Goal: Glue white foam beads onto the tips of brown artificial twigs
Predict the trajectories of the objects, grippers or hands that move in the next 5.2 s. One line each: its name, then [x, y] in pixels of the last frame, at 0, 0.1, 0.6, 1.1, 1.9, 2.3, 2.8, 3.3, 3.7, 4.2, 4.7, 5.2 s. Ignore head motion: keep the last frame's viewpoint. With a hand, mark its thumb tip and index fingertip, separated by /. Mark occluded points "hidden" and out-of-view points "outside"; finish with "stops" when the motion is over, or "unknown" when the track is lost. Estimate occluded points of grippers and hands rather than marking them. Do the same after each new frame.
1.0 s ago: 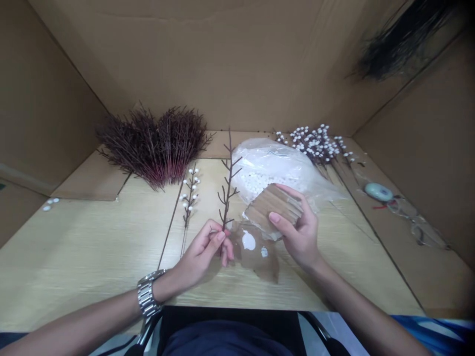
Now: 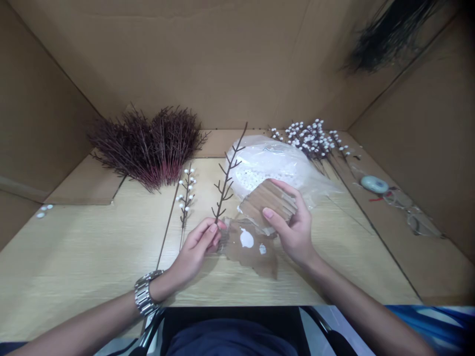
brown artificial twig: [228, 175] [233, 176] [239, 177] [239, 178] [251, 181] [250, 182] [249, 182] [250, 181] [260, 188] [261, 190] stops
small corrugated cardboard piece: [267, 207] [262, 208] [260, 211] [264, 212] [265, 217] [276, 217] [284, 207] [285, 207] [294, 222] [286, 221] [297, 215] [288, 214]
left hand: [217, 225]/[225, 230] [219, 226]/[226, 231] [219, 228]/[228, 232] [220, 227]/[228, 232] [223, 230]/[231, 233] [222, 230]/[230, 233] [222, 230]/[231, 234] [223, 230]/[231, 233] [225, 232]/[234, 231] [227, 233]/[236, 231] stops
right hand: [263, 209]/[272, 183] [260, 212]/[266, 185] [257, 215]/[264, 187] [260, 216]/[269, 188] [260, 225]/[279, 199] [267, 223]/[293, 196] [275, 210]/[295, 183] [276, 210]/[297, 182] [277, 223]/[318, 207] [272, 223]/[303, 207] [278, 219]/[319, 198] [275, 218]/[302, 195]

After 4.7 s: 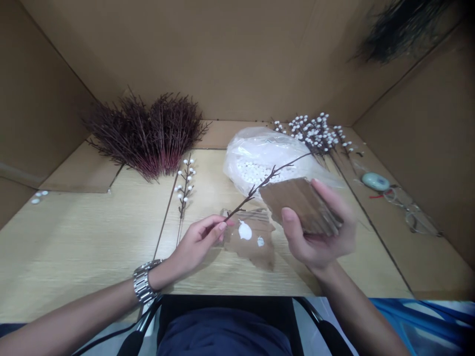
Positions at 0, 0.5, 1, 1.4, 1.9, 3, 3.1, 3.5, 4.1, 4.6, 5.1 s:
brown artificial twig: [263, 184] [263, 184] [260, 179] [260, 174] [259, 176] [264, 184] [264, 183] [262, 183] [270, 186] stops
small corrugated cardboard piece: [299, 207] [290, 205] [339, 203] [305, 198] [305, 196] [333, 204] [335, 204] [340, 201] [331, 207] [327, 205] [329, 204]
right hand: [279, 211]/[325, 188] [276, 210]/[307, 185] [309, 206]/[379, 177] [287, 204]/[331, 173] [288, 202]/[330, 171] [303, 207]/[375, 180] [307, 206]/[378, 179] [314, 203]/[385, 173] [303, 210]/[377, 188] [301, 209]/[372, 186] [300, 209]/[368, 183]

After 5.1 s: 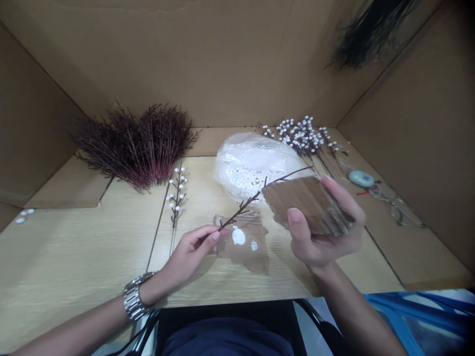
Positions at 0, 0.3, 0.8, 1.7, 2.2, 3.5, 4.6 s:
brown artificial twig: [260, 192] [260, 192] [260, 192] [260, 192] [244, 183] [249, 185] [249, 186]
small corrugated cardboard piece: [307, 206] [307, 206] [310, 205] [310, 208] [322, 198] [308, 183] [319, 182]
right hand: [284, 212]/[336, 185] [285, 211]/[336, 185] [284, 211]/[336, 184] [286, 213]/[339, 188] [301, 202]/[356, 171] [299, 186]/[316, 158] [309, 184]/[330, 154]

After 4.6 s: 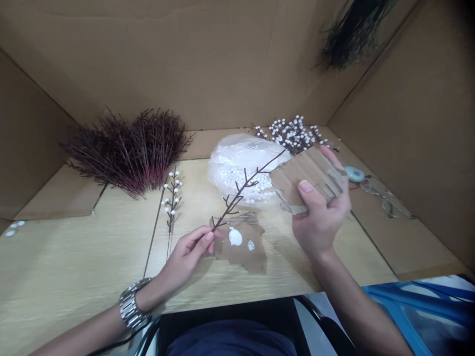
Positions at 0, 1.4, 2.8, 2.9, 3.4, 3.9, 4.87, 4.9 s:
brown artificial twig: [243, 187] [250, 189] [254, 193] [253, 192] [249, 189] stops
small corrugated cardboard piece: [308, 180] [318, 202] [325, 196] [329, 198] [333, 198] [334, 195] stops
right hand: [299, 182]/[317, 152] [296, 208]/[348, 179] [301, 202]/[364, 171] [304, 203]/[371, 171] [309, 202]/[379, 173] [311, 200]/[375, 170] stops

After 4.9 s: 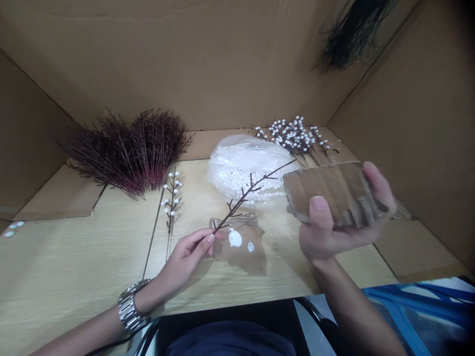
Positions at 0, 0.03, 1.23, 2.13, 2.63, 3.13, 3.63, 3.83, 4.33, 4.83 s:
brown artificial twig: [249, 189] [249, 189] [237, 192] [244, 195] [233, 194] [229, 195] [213, 183] [201, 178] [218, 182] [226, 182]
small corrugated cardboard piece: [332, 195] [335, 195] [410, 158] [270, 243] stops
white foam bead: hidden hidden hidden hidden hidden hidden hidden [231, 197] [207, 218] [203, 220]
left hand: [213, 236]/[223, 238] [213, 236]/[223, 238] [212, 235]/[217, 240] [215, 239]/[224, 236] [209, 240]/[219, 239] [203, 236]/[215, 236] [196, 227]/[207, 225] [191, 224]/[203, 225] [194, 227]/[204, 236] [197, 228]/[207, 229]
right hand: [309, 200]/[371, 169] [311, 200]/[374, 169] [395, 168]/[435, 145] [272, 241]/[273, 220] [256, 187]/[256, 179] [243, 185]/[244, 178] [240, 179]/[243, 183] [229, 197]/[229, 196] [206, 221]/[205, 216] [203, 221]/[199, 217]

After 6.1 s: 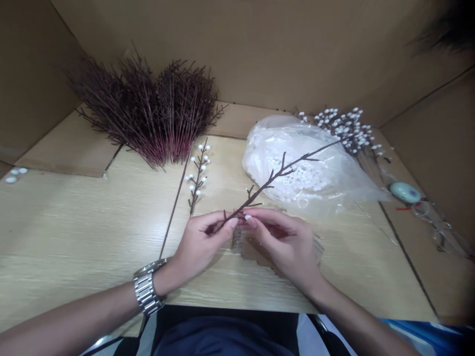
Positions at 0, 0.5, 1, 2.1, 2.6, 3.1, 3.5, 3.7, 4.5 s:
white foam bead: hidden hidden hidden hidden hidden hidden hidden [279, 197] [245, 218]
left hand: [237, 221]/[244, 223] [239, 220]/[249, 219] [239, 220]/[250, 215] [239, 220]/[246, 222] [239, 219]/[248, 217] [237, 218]/[244, 224] [240, 218]/[243, 226] [239, 218]/[243, 226] [240, 222]/[250, 220]
right hand: [248, 221]/[242, 214] [246, 222]/[240, 213] [246, 223]/[240, 212] [245, 221]/[240, 213] [244, 221]/[239, 212] [288, 202]/[280, 191] [293, 175]/[287, 170] [283, 200]/[274, 198] [245, 222]/[242, 213]

